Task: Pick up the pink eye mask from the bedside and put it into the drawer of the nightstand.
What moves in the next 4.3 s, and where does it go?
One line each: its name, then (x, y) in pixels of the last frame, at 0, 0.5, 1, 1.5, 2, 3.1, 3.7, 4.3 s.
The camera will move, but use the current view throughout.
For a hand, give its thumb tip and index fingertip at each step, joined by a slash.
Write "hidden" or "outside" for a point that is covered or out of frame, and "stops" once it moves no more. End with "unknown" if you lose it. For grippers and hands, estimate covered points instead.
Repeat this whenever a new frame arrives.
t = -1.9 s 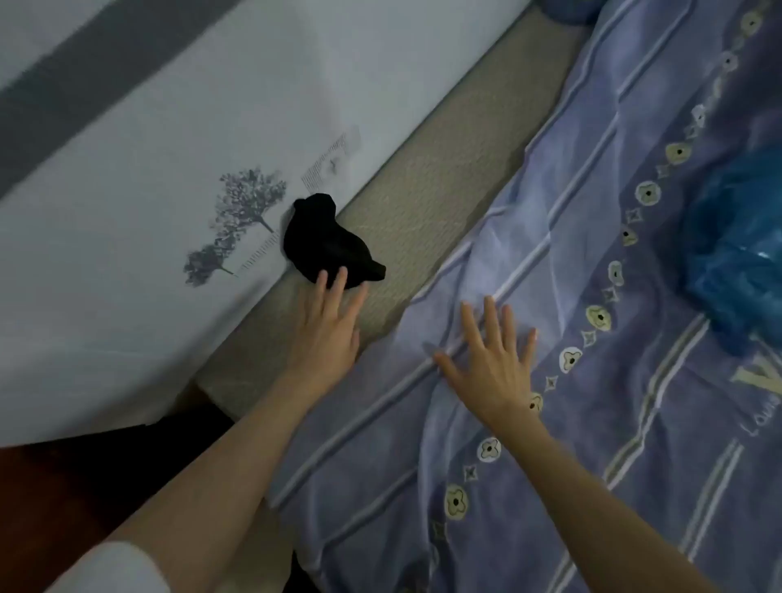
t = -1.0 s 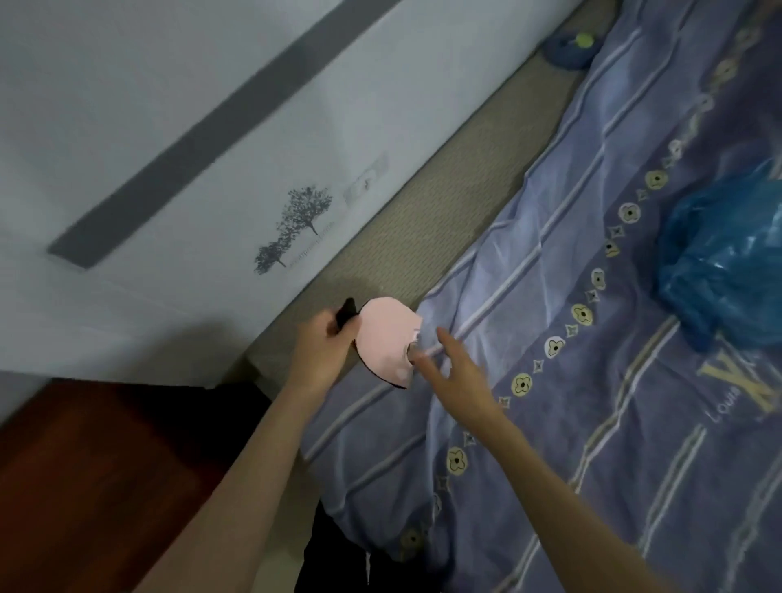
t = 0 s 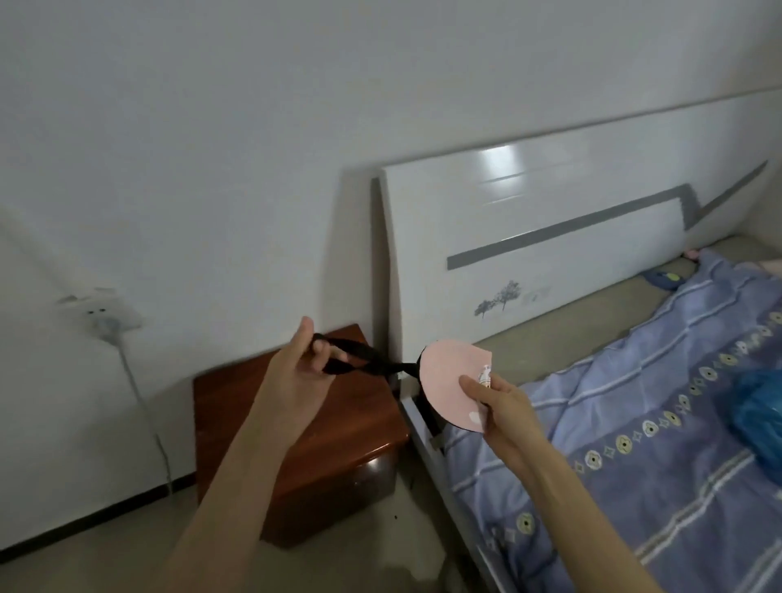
pink eye mask: (453, 383) (343, 405) (329, 454) (310, 428) (328, 461) (368, 485) (376, 523) (264, 525)
wooden nightstand drawer: (336, 479) (336, 479) (336, 479) (336, 479) (336, 479) (317, 486) (325, 516) (323, 517)
left hand: (315, 319)/(329, 347) (292, 388)/(299, 364) (309, 397)/(320, 392) (274, 398)/(281, 398) (304, 437)/(305, 421) (261, 516)/(231, 511) (257, 564)/(235, 569) (256, 570)/(234, 573)
right hand: (458, 382)/(453, 369) (355, 391)/(352, 383) (323, 421)/(355, 428) (335, 401)/(329, 393) (352, 444)/(351, 447) (395, 483)/(387, 441) (406, 521)/(403, 503) (294, 529)/(291, 523)

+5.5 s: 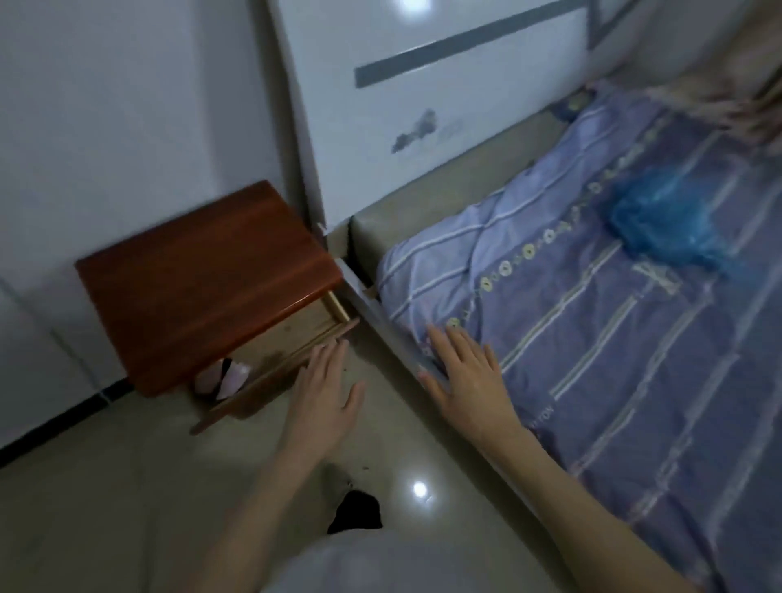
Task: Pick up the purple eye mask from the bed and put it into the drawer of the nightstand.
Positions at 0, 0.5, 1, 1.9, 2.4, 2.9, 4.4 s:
left hand: (361, 377)/(342, 336) outside outside outside outside outside unknown
right hand: (420, 369)/(431, 321) outside outside outside outside outside unknown

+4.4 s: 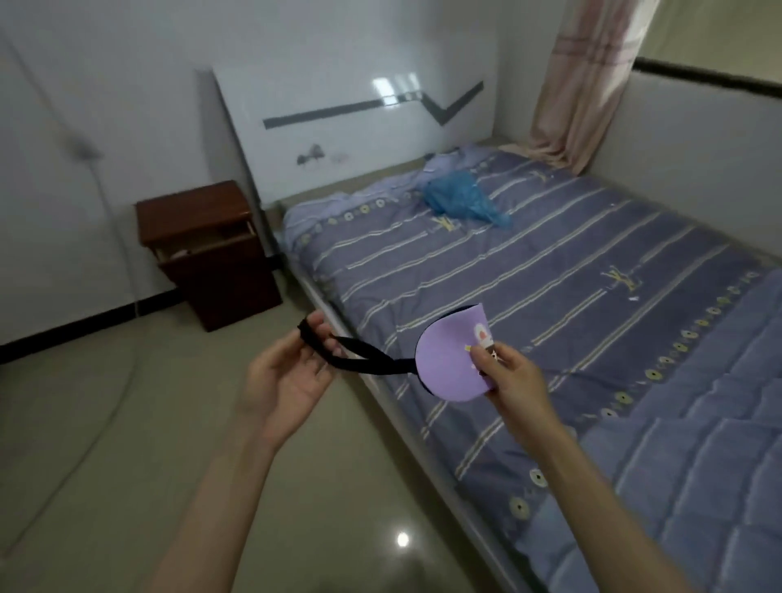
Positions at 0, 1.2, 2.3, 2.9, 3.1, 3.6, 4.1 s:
purple eye mask: (455, 355) (130, 217) (174, 194) (204, 222) stops
left hand: (306, 331)/(322, 317) (121, 218)/(125, 211) (153, 220)/(159, 223) (167, 253)/(178, 256) (167, 255)/(178, 257) (168, 252)/(179, 257) (157, 239)/(171, 249)
right hand: (469, 348)/(466, 364) (164, 226)/(166, 232) (197, 211)/(196, 212) (223, 237)/(223, 236) (225, 239)/(221, 236) (237, 236)/(242, 243) (244, 215)/(236, 229)

